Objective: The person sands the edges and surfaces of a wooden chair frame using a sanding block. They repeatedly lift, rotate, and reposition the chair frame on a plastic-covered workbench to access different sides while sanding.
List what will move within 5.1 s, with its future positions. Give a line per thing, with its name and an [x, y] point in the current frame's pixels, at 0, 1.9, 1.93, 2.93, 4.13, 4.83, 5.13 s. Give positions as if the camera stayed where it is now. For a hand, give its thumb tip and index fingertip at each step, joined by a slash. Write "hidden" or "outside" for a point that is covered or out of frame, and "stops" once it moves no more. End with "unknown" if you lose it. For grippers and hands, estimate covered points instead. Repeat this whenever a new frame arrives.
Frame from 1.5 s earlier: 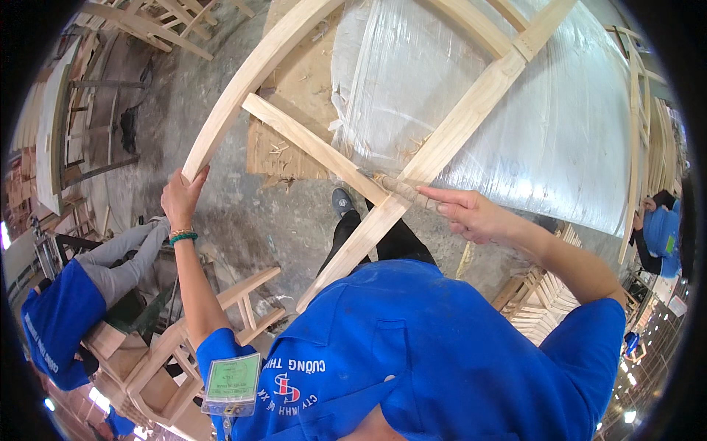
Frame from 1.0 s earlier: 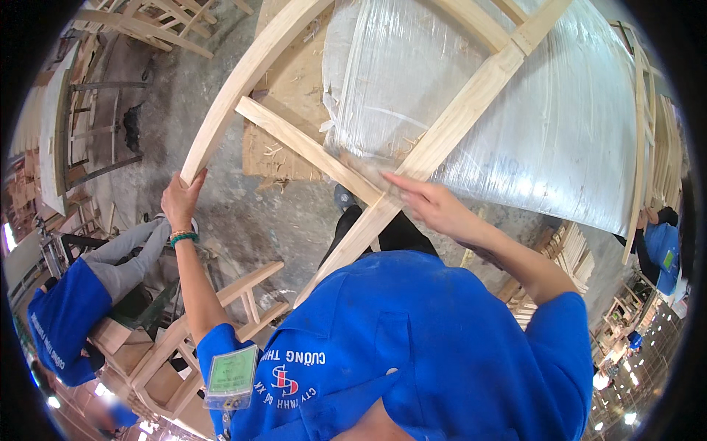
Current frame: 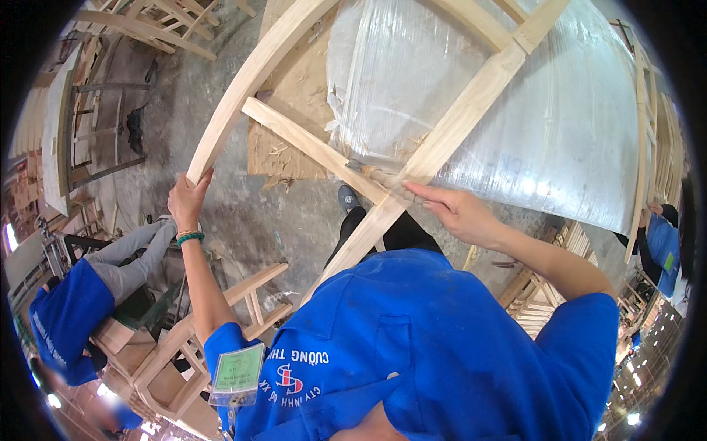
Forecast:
wooden chair back frame: [475, 21] [473, 16] [479, 17] [673, 184] hidden [631, 206] [631, 206]
long chisel with cloth-wrapped handle: [424, 196] [417, 198] [423, 196] [600, 275] [495, 158] [499, 170] [499, 170]
left hand: [211, 169]/[192, 174] [201, 174]/[180, 176] [199, 173]/[177, 176] [566, 202]/[553, 185] [371, 340]/[379, 337] [264, 364]/[263, 358] [229, 376]/[228, 372]
right hand: [425, 204]/[405, 182] [399, 204]/[397, 202] [397, 201]/[397, 200] [597, 292]/[599, 284] [466, 154]/[457, 129] [276, 283]/[268, 273] [220, 294]/[212, 286]

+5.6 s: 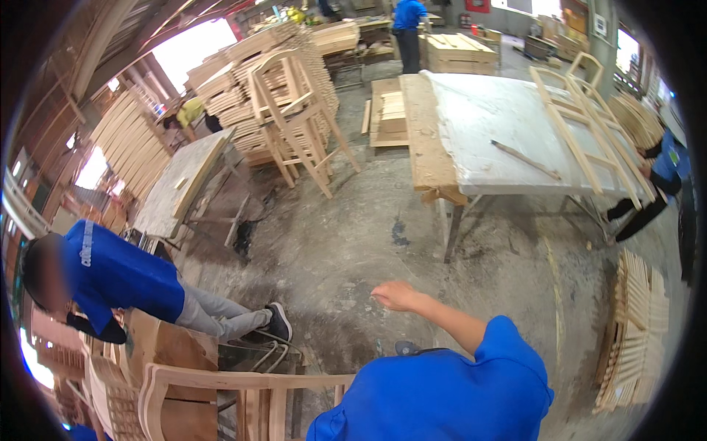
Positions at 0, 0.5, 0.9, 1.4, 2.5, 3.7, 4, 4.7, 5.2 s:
wooden chair back frame: [278, 410] [283, 416] [280, 406] [305, 377] [402, 286] [518, 39] [496, 101] [485, 116] [477, 106]
left hand: outside outside outside [260, 422]/[233, 411] [385, 388]/[373, 378] [487, 171]/[481, 174] [467, 162]/[466, 175] [472, 134]/[472, 146] [489, 181]/[494, 192]
right hand: [379, 299]/[372, 295] [392, 350]/[387, 344] [314, 388]/[309, 380] [304, 367]/[308, 381] [421, 262]/[407, 270] [606, 192]/[602, 191] [569, 183]/[568, 186] [545, 136]/[544, 144] [530, 151]/[531, 156]

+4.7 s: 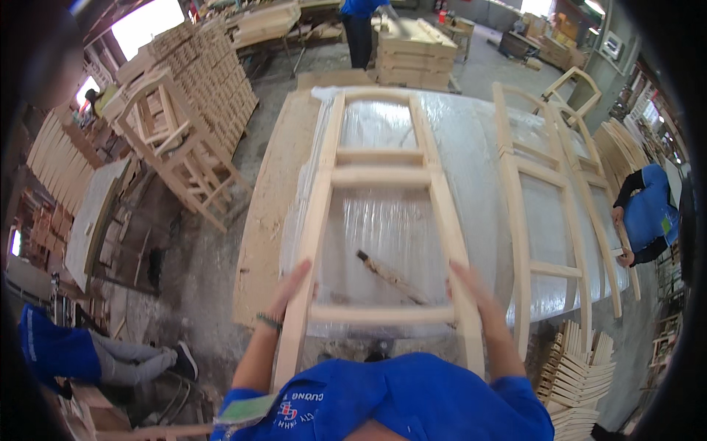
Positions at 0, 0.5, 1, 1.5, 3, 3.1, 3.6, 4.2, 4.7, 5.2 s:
wooden chair back frame: [381, 176] [378, 157] [373, 159] [364, 160] [354, 149] [363, 154] [358, 153] [357, 153] [360, 153] [354, 155]
long chisel with cloth-wrapped handle: [398, 282] [398, 282] [401, 288] [394, 345] [323, 264] [326, 256] [320, 246] [316, 258] [326, 254] [324, 249]
left hand: [307, 262]/[314, 269] [317, 342]/[330, 347] [311, 353]/[328, 361] [316, 344]/[332, 353] [372, 322]/[375, 322] [375, 323]/[380, 323] [373, 327]/[377, 322] [372, 328]/[377, 320] [374, 327]/[379, 325] [369, 324]/[373, 325]
right hand: [453, 263]/[450, 270] [407, 298]/[411, 298] [409, 298]/[409, 283] [405, 355]/[401, 340] [319, 241]/[325, 228] [323, 233]/[331, 223] [321, 220]/[324, 213] [319, 235]/[323, 228] [324, 229]/[329, 220] [320, 225]/[330, 214]

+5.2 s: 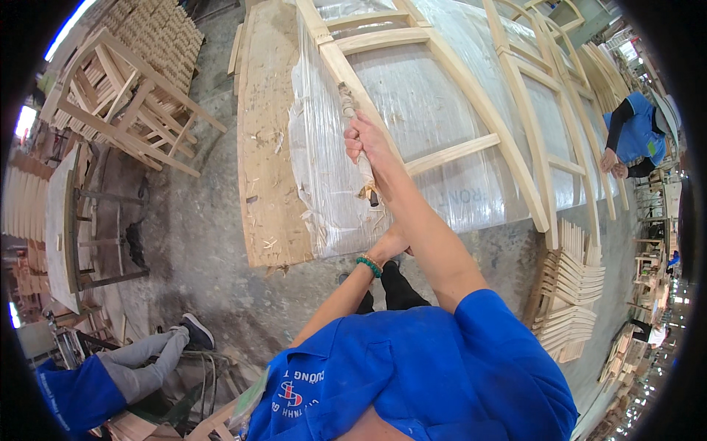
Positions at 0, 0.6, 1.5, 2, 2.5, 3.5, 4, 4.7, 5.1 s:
wooden chair back frame: [382, 40] [387, 39] [393, 39] [393, 46] [390, 148] [391, 148] [390, 60] [419, 49] [432, 40]
long chisel with cloth-wrapped handle: [358, 146] [369, 159] [363, 137] [395, 255] [440, 312] [434, 298] [404, 295] [482, 277] [477, 205]
left hand: [423, 225]/[424, 226] [422, 229]/[423, 225] [427, 231]/[424, 217] [425, 258]/[428, 249] [449, 256]/[447, 255] [440, 272]/[443, 246] [417, 258]/[428, 252] [331, 182]/[317, 162] [431, 161]/[414, 133]
right hand: [350, 118]/[353, 108] [361, 131]/[360, 122] [359, 105]/[362, 124] [395, 257]/[384, 228] [441, 303]/[439, 277] [434, 279]/[433, 256] [395, 293]/[390, 261] [487, 268]/[481, 244] [485, 183]/[476, 165]

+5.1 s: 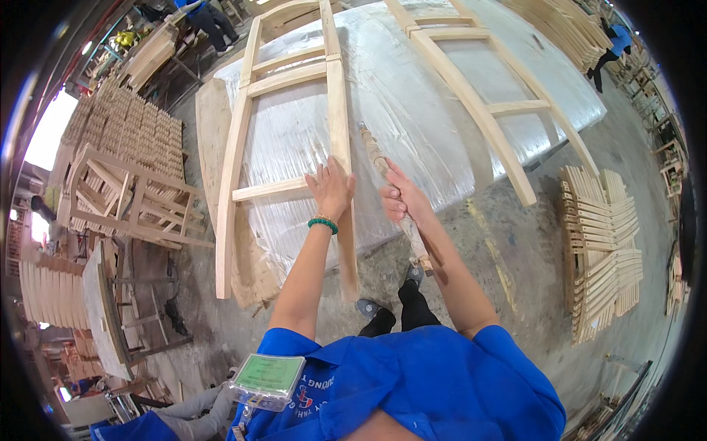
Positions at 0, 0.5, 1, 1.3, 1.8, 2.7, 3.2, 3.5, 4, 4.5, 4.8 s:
wooden chair back frame: [287, 78] [293, 72] [299, 69] [299, 69] [302, 67] [301, 74] [294, 78] [311, 82] [285, 101] [304, 191] [302, 193]
long chisel with cloth-wrapped handle: [398, 198] [397, 175] [373, 141] [367, 139] [365, 133] [378, 127] [413, 207] [422, 250] [414, 289] [408, 286] [405, 286]
left hand: [353, 176]/[328, 158] [350, 169]/[330, 166] [349, 163]/[328, 161] [348, 163]/[329, 163] [350, 164]/[332, 165] [349, 166]/[332, 169] [343, 171]/[320, 156] [356, 257]/[336, 240] [373, 249]/[362, 242] stops
right hand: [389, 175]/[385, 161] [390, 155]/[386, 146] [362, 115]/[361, 112] [358, 113]/[355, 109] [356, 109]/[352, 106] [374, 100]/[369, 96] [405, 179]/[394, 172] [416, 226]/[404, 216] [409, 273]/[399, 256] [401, 266]/[395, 249] [401, 264]/[391, 248]

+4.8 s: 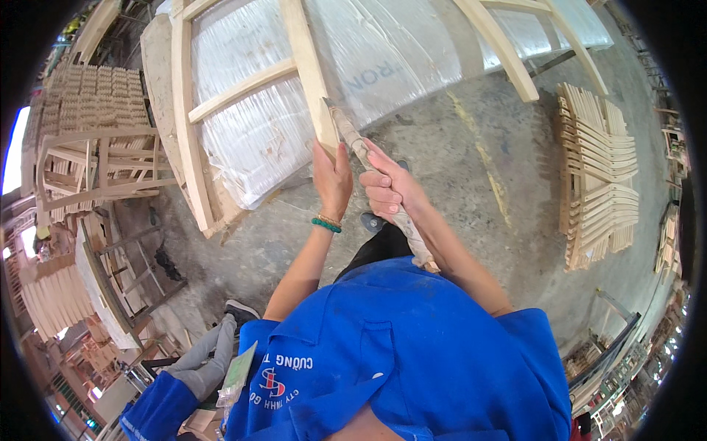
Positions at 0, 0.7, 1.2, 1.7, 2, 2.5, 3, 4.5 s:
wooden chair back frame: [243, 88] [222, 112] [198, 27] [205, 27] [203, 32] [205, 36] [207, 28] [211, 22]
long chisel with cloth-wrapped handle: [381, 185] [415, 188] [374, 92] [256, 126] [247, 134] [249, 138] [262, 141] [243, 156]
left hand: [340, 146]/[327, 136] [307, 176]/[293, 159] [292, 104]/[257, 90] [287, 37]/[260, 41] [278, 41]/[258, 44] [272, 44]/[264, 45] [279, 39]/[261, 42] [282, 39]/[257, 44]
right hand: [372, 158]/[361, 140] [413, 173]/[407, 148] [386, 104]/[362, 72] [270, 118]/[242, 138] [252, 119]/[235, 144] [255, 133]/[238, 147] [267, 135]/[250, 155] [248, 162]/[237, 177]

